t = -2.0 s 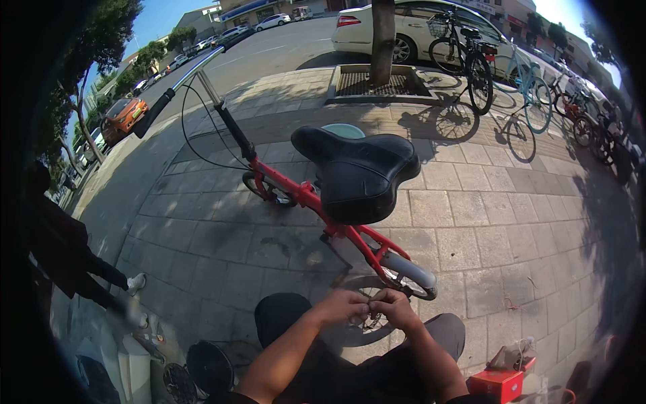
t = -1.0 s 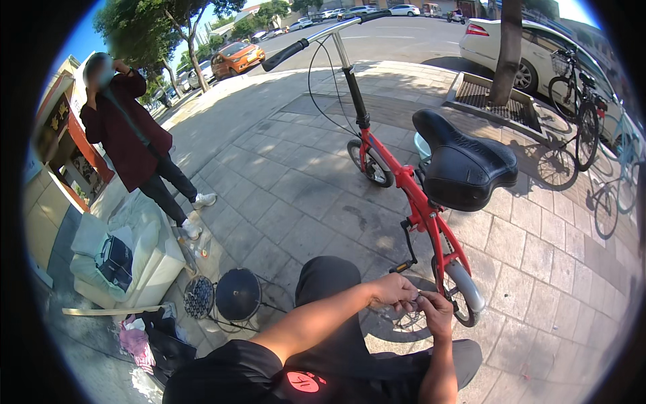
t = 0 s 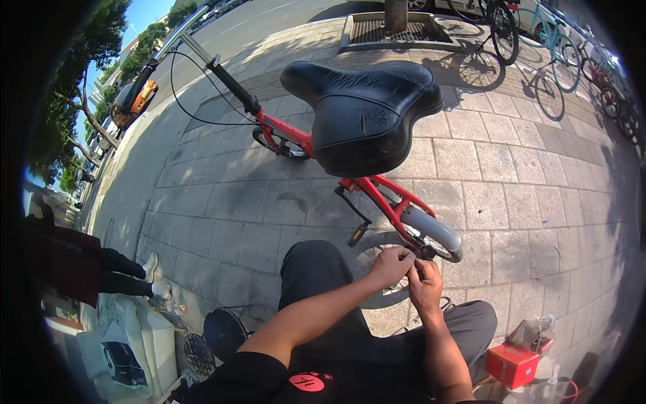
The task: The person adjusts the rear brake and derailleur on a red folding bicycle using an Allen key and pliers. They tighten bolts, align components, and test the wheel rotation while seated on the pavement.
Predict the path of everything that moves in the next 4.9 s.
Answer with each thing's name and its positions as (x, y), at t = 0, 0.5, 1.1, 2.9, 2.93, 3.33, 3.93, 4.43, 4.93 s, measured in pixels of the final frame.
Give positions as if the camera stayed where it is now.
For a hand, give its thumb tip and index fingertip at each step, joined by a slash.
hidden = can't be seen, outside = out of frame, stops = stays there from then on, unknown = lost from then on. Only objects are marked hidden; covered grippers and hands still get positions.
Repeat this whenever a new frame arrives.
left hand: (408, 256)/(407, 258) (406, 257)/(409, 253) (407, 249)/(411, 244) (408, 242)/(408, 238) stops
right hand: (407, 266)/(410, 260) (412, 261)/(406, 261) (406, 253)/(406, 246) (408, 247)/(406, 242) (408, 246)/(406, 242) (409, 248)/(408, 242) (409, 248)/(409, 243) (409, 245)/(402, 244) (410, 242)/(405, 239)

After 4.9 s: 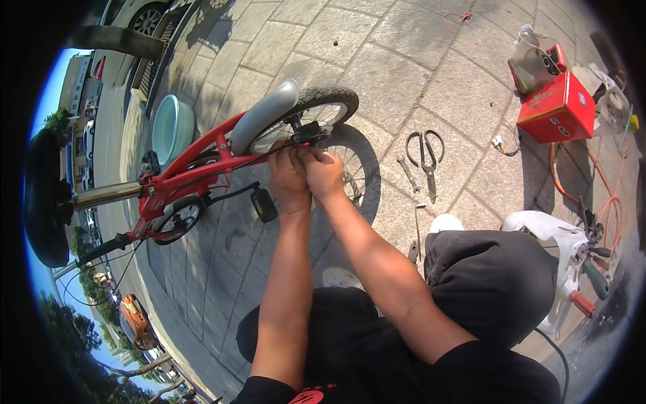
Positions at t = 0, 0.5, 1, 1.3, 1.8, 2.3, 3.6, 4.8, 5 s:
left hand: (295, 149)/(292, 144) (297, 152)/(293, 148) (296, 154)/(293, 146) (298, 159)/(289, 147) (301, 167)/(293, 151) (299, 165)/(293, 150) (296, 167)/(296, 149) (288, 156)/(292, 155) (293, 158)/(293, 158)

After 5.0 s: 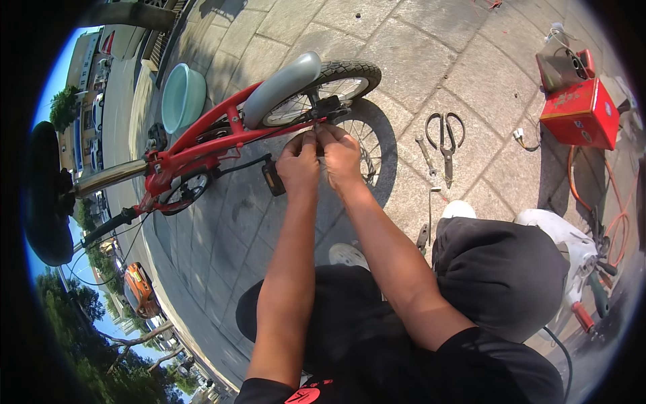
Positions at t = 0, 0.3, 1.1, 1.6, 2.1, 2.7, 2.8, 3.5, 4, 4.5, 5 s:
left hand: (309, 129)/(308, 129) (316, 126)/(322, 126) (326, 119)/(329, 117) (337, 116)/(345, 115) (343, 114)/(343, 113) (341, 116)/(335, 114) (342, 115)/(337, 113) (339, 117)/(347, 117) (330, 113)/(339, 111) stops
right hand: (319, 127)/(313, 125) (323, 128)/(323, 124) (332, 131)/(331, 116) (332, 123)/(320, 103) (331, 113)/(322, 106) (327, 113)/(322, 110) (329, 112)/(324, 110) (361, 118)/(366, 107) (440, 179)/(444, 177) (442, 186)/(446, 185) (436, 187)/(439, 185)

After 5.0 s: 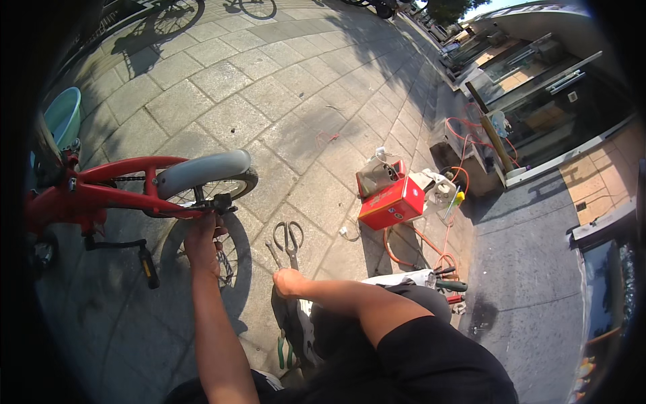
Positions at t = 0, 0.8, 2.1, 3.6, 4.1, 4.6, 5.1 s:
left hand: (213, 213)/(216, 212) (219, 211)/(224, 211) (222, 216)/(209, 213) (209, 233)/(208, 229) (200, 218)/(196, 213) (198, 213)/(194, 209) (201, 213)/(198, 208)
right hand: (280, 287)/(281, 285) (282, 283)/(287, 281) (230, 217)/(230, 216) (214, 234)/(217, 226) (206, 225)/(201, 227) (207, 216)/(199, 227) (208, 215)/(202, 226)

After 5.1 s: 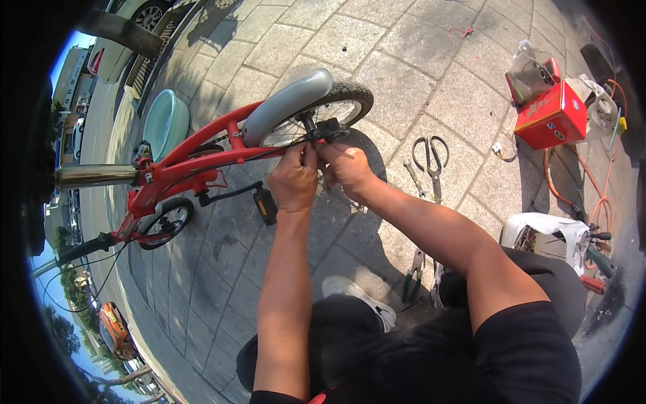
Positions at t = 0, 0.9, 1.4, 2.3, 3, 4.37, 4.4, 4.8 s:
small metal bolt: hidden hidden hidden (326, 182) (325, 169) hidden hidden hidden
left hand: (309, 145)/(306, 141) (312, 143)/(308, 144) (312, 145)/(312, 145) (329, 186)/(328, 179) (323, 174)/(323, 173) (310, 148)/(308, 142) stops
right hand: (318, 145)/(315, 157) (321, 143)/(321, 157) (319, 145)/(317, 156) (357, 163)/(355, 159) (328, 169)/(329, 168) (317, 149)/(316, 160) stops

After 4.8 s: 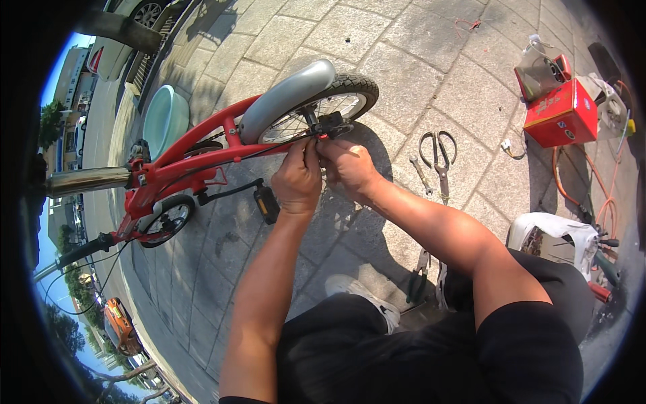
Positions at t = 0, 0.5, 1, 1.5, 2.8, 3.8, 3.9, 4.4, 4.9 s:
left hand: (312, 143)/(309, 137) (312, 144)/(311, 138) (316, 145)/(315, 138) (321, 144)/(315, 135) (322, 151)/(316, 136) (313, 191)/(308, 170) (298, 230)/(291, 204) (287, 291)/(281, 266) (316, 263)/(313, 230)
right hand: (320, 144)/(315, 152) (320, 137)/(313, 143) (320, 130)/(314, 136) (320, 135)/(311, 140) (321, 142)/(317, 144) (357, 163)/(363, 163) (387, 141)/(391, 145) (384, 145)/(386, 142) (356, 163)/(357, 161)

